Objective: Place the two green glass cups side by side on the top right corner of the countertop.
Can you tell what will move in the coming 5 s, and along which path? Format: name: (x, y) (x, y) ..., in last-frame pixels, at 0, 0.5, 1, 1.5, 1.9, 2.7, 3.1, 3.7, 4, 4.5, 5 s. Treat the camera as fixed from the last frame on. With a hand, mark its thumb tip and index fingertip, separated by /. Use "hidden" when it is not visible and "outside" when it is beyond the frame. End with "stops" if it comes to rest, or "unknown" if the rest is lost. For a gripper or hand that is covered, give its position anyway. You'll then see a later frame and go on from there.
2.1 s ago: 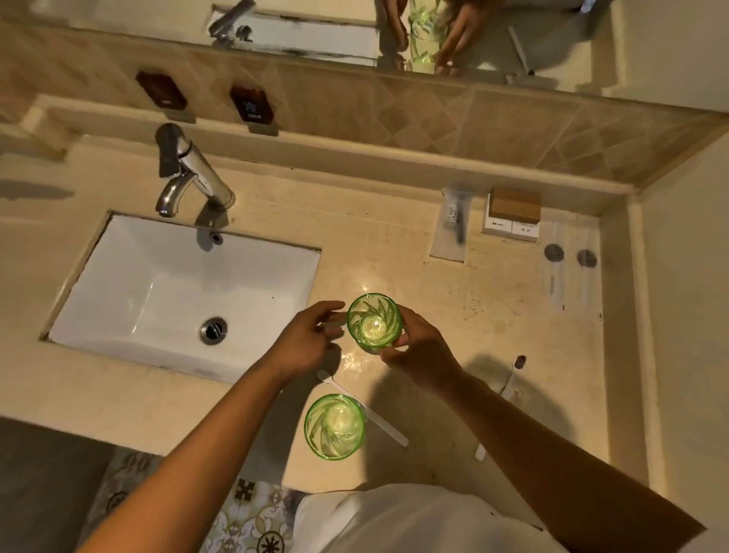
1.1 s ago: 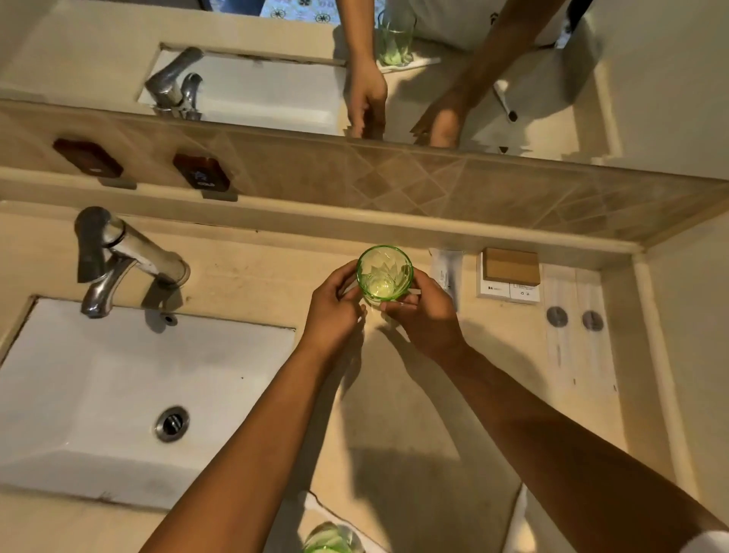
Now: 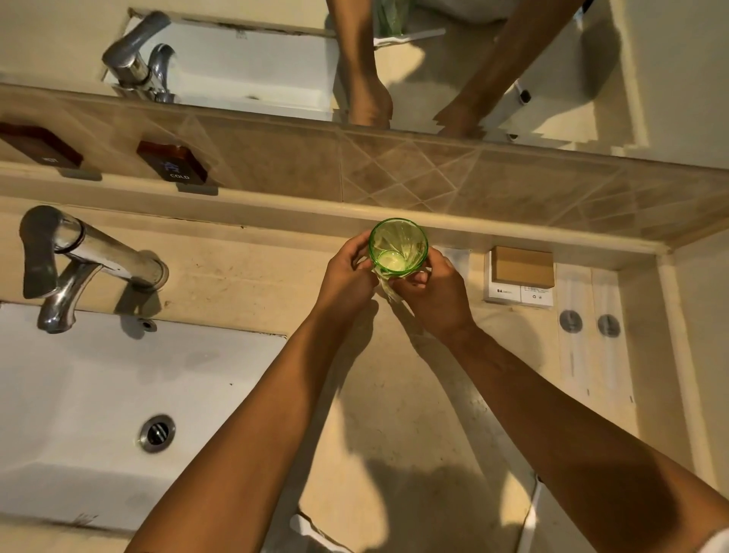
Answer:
green glass cup: outside outside outside outside outside (305, 456) (322, 327) (331, 254) (328, 246) (326, 241) (325, 241)
left hand: (378, 267)/(378, 235) (383, 268)/(380, 235) (374, 280)/(372, 237) (281, 430)/(306, 427) outside (274, 548)/(258, 513) (286, 364)/(283, 337) (298, 281)/(296, 257) (296, 270)/(295, 248) (295, 265)/(297, 241) (296, 266)/(298, 242)
right hand: (389, 278)/(408, 252) (389, 281)/(412, 255) (395, 282)/(416, 251) (394, 463)/(375, 434) outside (298, 537)/(313, 467) (305, 377)/(325, 337) (319, 288)/(345, 257) (313, 279)/(344, 250) (310, 273)/(342, 245) (308, 270)/(344, 243)

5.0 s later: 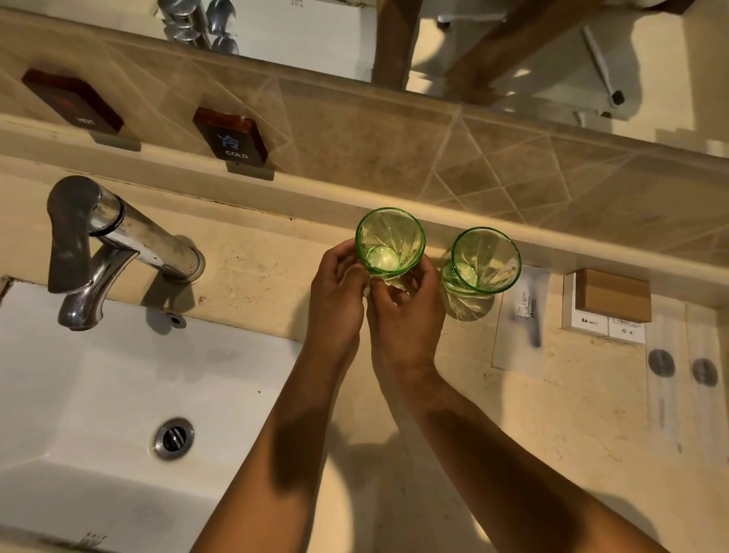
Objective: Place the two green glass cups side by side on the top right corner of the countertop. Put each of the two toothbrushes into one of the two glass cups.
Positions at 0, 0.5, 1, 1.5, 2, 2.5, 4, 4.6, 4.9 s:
white toothbrush with black bristles: outside outside outside outside outside outside (517, 244) (522, 245) (528, 244)
left hand: (357, 271)/(360, 244) (360, 330)/(352, 302) (507, 550)/(522, 549) outside outside outside (387, 414)/(389, 367) stops
right hand: (372, 277)/(412, 250) (403, 337)/(420, 305) outside outside outside outside (516, 242)/(508, 251) (516, 244)/(512, 253) (542, 283)/(532, 291)

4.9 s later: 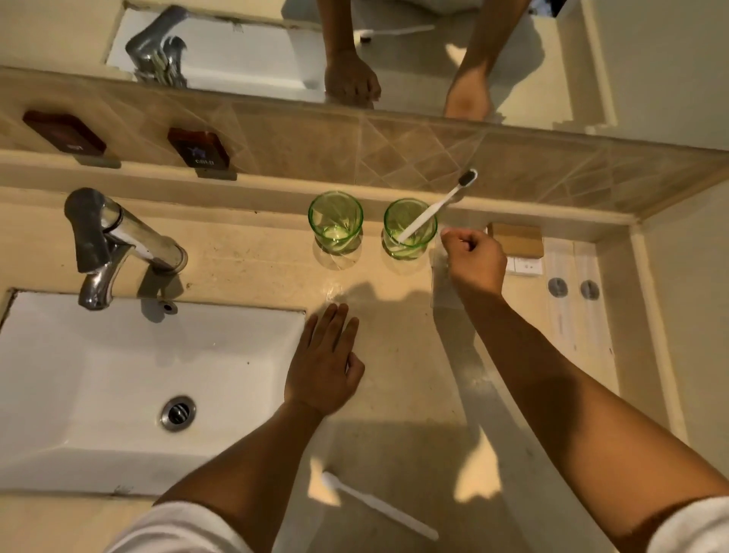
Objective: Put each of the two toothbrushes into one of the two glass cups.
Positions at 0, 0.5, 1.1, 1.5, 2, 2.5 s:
white toothbrush with black bristles: (380, 506) (379, 503) (409, 371) (371, 209) (360, 196) (354, 200)
right hand: (451, 233)/(445, 240) (368, 503)/(377, 485) (401, 360)/(400, 370) (368, 206)/(368, 207) (368, 185)/(360, 199) (358, 192)/(353, 216)

